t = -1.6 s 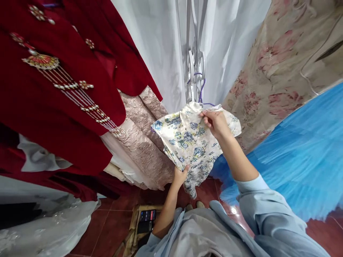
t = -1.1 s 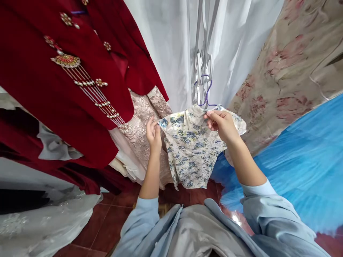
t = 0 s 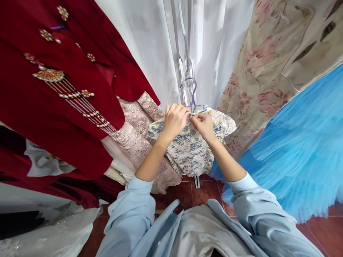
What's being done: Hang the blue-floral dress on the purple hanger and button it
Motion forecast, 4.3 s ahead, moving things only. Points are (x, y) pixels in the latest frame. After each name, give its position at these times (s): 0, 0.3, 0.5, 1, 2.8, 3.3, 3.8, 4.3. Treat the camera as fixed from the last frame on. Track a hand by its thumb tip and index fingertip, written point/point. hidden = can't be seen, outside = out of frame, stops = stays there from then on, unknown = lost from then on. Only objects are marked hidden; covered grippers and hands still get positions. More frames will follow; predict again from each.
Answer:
white dress with blue floral print: (192, 144) (192, 147) (192, 147) (181, 145) hidden hidden (177, 197) (204, 195)
left hand: (189, 113)/(190, 114) (187, 112)/(188, 113) (184, 106)/(185, 108) (131, 116)/(133, 119) unknown
right hand: (190, 117)/(192, 123) (189, 121)/(195, 128) (188, 127)/(193, 132) (180, 155)/(185, 159) unknown

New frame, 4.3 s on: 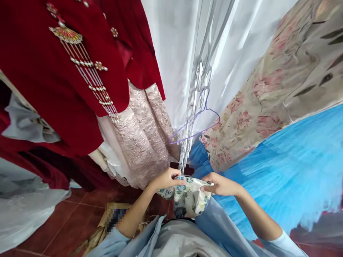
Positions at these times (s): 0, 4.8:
white dress with blue floral print: (189, 196) (179, 141)
left hand: (185, 184)/(176, 183) (158, 146)/(170, 148)
right hand: (200, 190)/(205, 192) (205, 149)/(210, 147)

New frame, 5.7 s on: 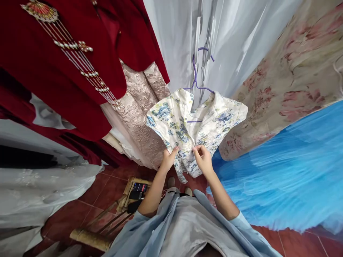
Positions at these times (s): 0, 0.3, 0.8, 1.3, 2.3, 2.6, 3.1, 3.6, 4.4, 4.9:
white dress with blue floral print: (190, 136) (189, 136) (192, 134) (191, 128) (190, 130) (196, 136) (194, 138) (184, 128) (177, 123) (203, 135)
left hand: (178, 147)/(177, 145) (176, 148)/(175, 145) (189, 153)/(189, 147) (184, 143)/(184, 137) (193, 151)/(191, 154) (194, 143)/(192, 138) (194, 100)/(194, 105) (182, 88)/(181, 94) (134, 91)/(137, 96) unknown
right hand: (193, 150)/(194, 153) (190, 148)/(192, 150) (190, 153)/(190, 158) (192, 135)/(192, 139) (194, 114)/(196, 123) (199, 101)/(197, 108) (195, 113)/(196, 119) (187, 113)/(186, 115) (178, 136)/(180, 141) (184, 150)/(187, 146)

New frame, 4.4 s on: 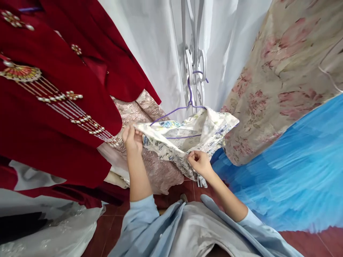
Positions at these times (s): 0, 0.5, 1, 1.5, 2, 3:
white dress with blue floral print: (185, 145) (212, 148) (225, 189) (233, 192) (200, 170) (184, 154)
right hand: (189, 157)/(192, 162) (198, 170)/(198, 164) (224, 174)/(224, 179) (246, 170)/(242, 170) (236, 148)/(236, 149) (216, 135)/(221, 143)

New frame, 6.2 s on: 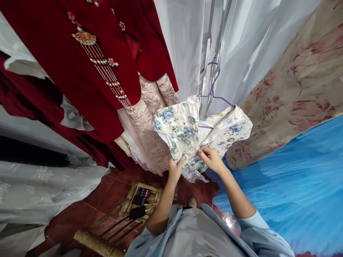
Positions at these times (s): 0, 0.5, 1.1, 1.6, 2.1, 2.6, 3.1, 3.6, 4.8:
white dress with blue floral print: (196, 138) (199, 137) (208, 134) (202, 132) (194, 131) (191, 155) (221, 189) (221, 172) (201, 145)
left hand: (185, 157)/(179, 151) (200, 155)/(199, 159) (207, 151)/(205, 151) (215, 96)/(215, 101) (161, 98)/(161, 101) (177, 143)/(177, 146) (211, 189)/(210, 184) (181, 147)/(181, 149) (197, 121)/(192, 121)
right hand: (199, 152)/(200, 157) (208, 135)/(210, 140) (224, 97)/(222, 104) (216, 107)/(211, 112) (197, 139)/(194, 143) (193, 164)/(193, 159) (236, 166)/(231, 166) (262, 162)/(255, 160) (215, 125)/(216, 132)

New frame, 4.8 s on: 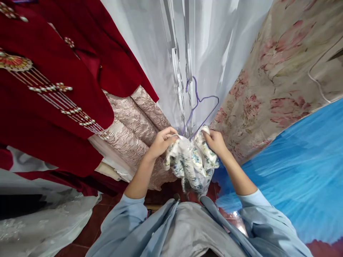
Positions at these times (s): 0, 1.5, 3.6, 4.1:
white dress with blue floral print: (192, 161) (198, 150) (184, 157) (182, 152)
left hand: (181, 137)/(177, 137) (177, 118)/(177, 119) unknown
right hand: (202, 134)/(205, 141) (243, 127)/(241, 134) (204, 176)/(203, 172) (190, 167)/(193, 171)

